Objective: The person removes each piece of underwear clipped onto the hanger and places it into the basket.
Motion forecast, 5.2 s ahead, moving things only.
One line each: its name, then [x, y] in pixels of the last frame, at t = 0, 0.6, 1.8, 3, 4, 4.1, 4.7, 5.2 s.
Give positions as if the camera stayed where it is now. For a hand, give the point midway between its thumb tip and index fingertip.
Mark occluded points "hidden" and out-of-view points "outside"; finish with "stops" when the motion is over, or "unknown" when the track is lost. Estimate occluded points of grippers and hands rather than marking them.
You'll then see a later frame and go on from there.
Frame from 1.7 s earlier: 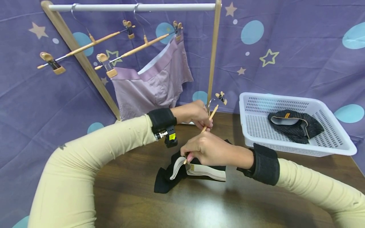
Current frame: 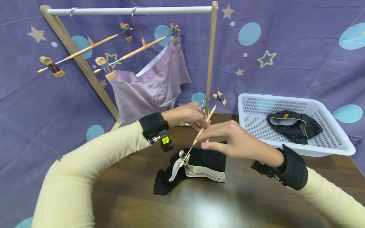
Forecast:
black underwear with cream waistband: [192, 166] [192, 166] [192, 173] [201, 165] [256, 93] [262, 84] [276, 70] [273, 90]
wooden clip hanger: [204, 127] [200, 123] [198, 125] [197, 127] [198, 126] [198, 126] [197, 128] [197, 129]
left hand: [205, 126] [201, 124] [200, 127] [200, 128] [200, 128] [200, 128] [199, 130] [199, 132]
right hand: [196, 147] [191, 155] [183, 169] [194, 157] [261, 89] [268, 79] [283, 67] [275, 82]

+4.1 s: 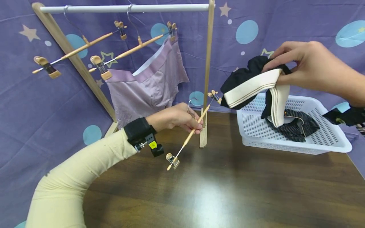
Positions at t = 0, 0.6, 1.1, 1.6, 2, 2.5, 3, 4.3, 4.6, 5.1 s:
black underwear with cream waistband: [259, 82] [273, 68] [271, 88] [266, 105] [263, 111] [262, 121] [261, 123] stops
wooden clip hanger: [196, 125] [195, 127] [195, 129] [192, 131] [188, 129] [185, 130] [183, 131] [182, 130] [180, 130] [178, 121]
left hand: [198, 128] [197, 129] [197, 131] [193, 133] [189, 132] [187, 133] [185, 134] [183, 133] [182, 132] [180, 121]
right hand: [265, 78] [280, 65] [273, 80] [265, 95] [263, 104] [259, 114] [257, 118] [258, 117] [260, 115] [259, 91]

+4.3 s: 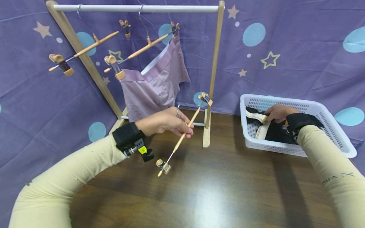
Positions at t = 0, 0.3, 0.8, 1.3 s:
wooden clip hanger: [187, 129] [186, 129] [184, 120] hidden
left hand: [189, 132] [188, 131] [185, 120] unknown
right hand: [261, 118] [264, 116] [264, 92] unknown

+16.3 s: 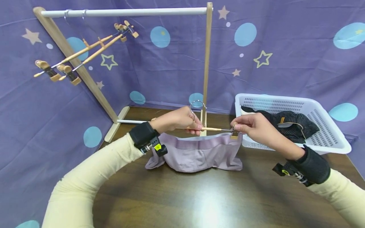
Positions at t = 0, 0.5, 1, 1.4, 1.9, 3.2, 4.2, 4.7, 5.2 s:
pink underwear: [194, 154] [195, 153] [194, 152] [193, 157] [193, 157] [195, 162] [197, 164] [198, 165] hidden
wooden clip hanger: [195, 128] [195, 127] [195, 126] [195, 125] [196, 125] [201, 140] [204, 128] [206, 133] hidden
left hand: [198, 130] [198, 129] [198, 128] [199, 128] [199, 127] [201, 143] [205, 126] [205, 129] unknown
right hand: [228, 126] [230, 125] [230, 124] [231, 123] [231, 124] [222, 118] [220, 105] [199, 138] [188, 158]

